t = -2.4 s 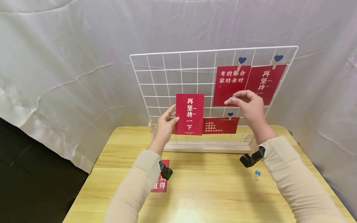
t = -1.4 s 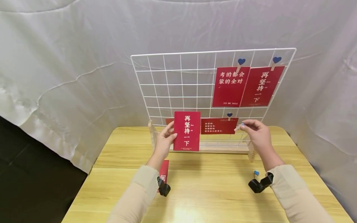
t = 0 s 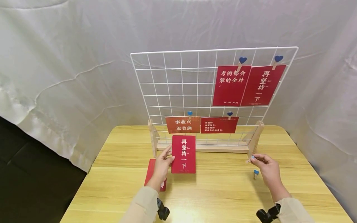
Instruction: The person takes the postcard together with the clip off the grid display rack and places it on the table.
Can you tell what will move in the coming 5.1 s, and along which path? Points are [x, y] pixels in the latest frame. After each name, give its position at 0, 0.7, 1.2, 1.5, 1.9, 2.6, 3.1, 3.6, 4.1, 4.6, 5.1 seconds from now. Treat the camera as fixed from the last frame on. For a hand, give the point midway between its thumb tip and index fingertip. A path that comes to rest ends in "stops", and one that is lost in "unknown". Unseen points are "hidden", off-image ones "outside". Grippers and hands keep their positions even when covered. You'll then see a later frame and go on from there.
red postcard with vertical text 再坚持一下: [184, 154] [183, 162] [182, 168] [181, 170] [182, 172] [182, 175] stops
wooden clip with light blue heart: [250, 159] [258, 172] [259, 180] [260, 183] [261, 183] [261, 184] [261, 184] stops
left hand: [174, 150] [173, 158] [173, 162] [173, 164] [173, 167] [174, 170] [174, 171] [173, 171] [171, 166] [175, 160] [184, 147]
right hand: [254, 157] [259, 168] [262, 176] [262, 180] [262, 180] [262, 180] [262, 180] [263, 179] [262, 173] [256, 163] [253, 149]

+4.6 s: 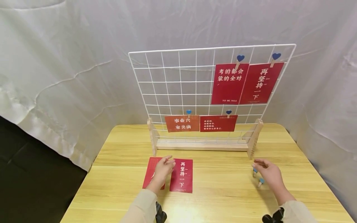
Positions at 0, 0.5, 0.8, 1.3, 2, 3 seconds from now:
left hand: [175, 159] [183, 146] [189, 139] [198, 124] [205, 107] [212, 93]
right hand: [255, 161] [252, 147] [251, 135] [249, 116] [246, 93] [245, 56]

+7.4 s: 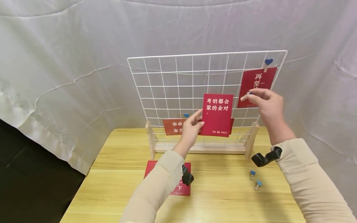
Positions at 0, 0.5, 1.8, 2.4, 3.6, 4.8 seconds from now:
red postcard with text 考的都会 蒙的全对: hidden [214, 124] [214, 153] [212, 163] [210, 176] [209, 180]
wooden clip with dark blue heart: hidden [247, 114] [253, 150] [257, 167] [262, 191] [265, 194]

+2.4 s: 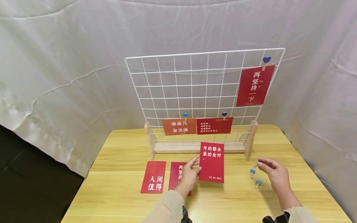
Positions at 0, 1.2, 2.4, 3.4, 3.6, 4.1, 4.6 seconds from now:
red postcard with text 考的都会 蒙的全对: [212, 162] [210, 175] [209, 179] stops
wooden clip with dark blue heart: [257, 165] [262, 189] [265, 192] stops
left hand: [202, 161] [200, 173] [199, 176] [202, 160] [204, 155] [209, 138] [215, 123]
right hand: [261, 161] [263, 184] [266, 187] [262, 166] [261, 159] [260, 138] [259, 120]

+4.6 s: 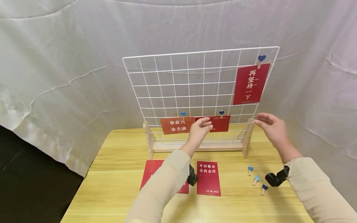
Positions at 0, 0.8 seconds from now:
left hand: [212, 122] [226, 106]
right hand: [255, 118] [265, 80]

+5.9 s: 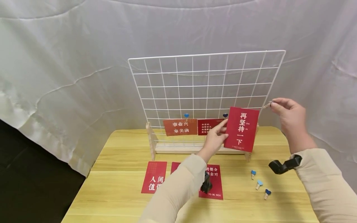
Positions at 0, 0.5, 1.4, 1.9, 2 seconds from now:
red postcard with vertical text 再坚持一下: hidden [239, 146] [234, 173] [235, 181] [235, 182]
wooden clip with dark blue heart: hidden [262, 127] [262, 165] [262, 186] [262, 189]

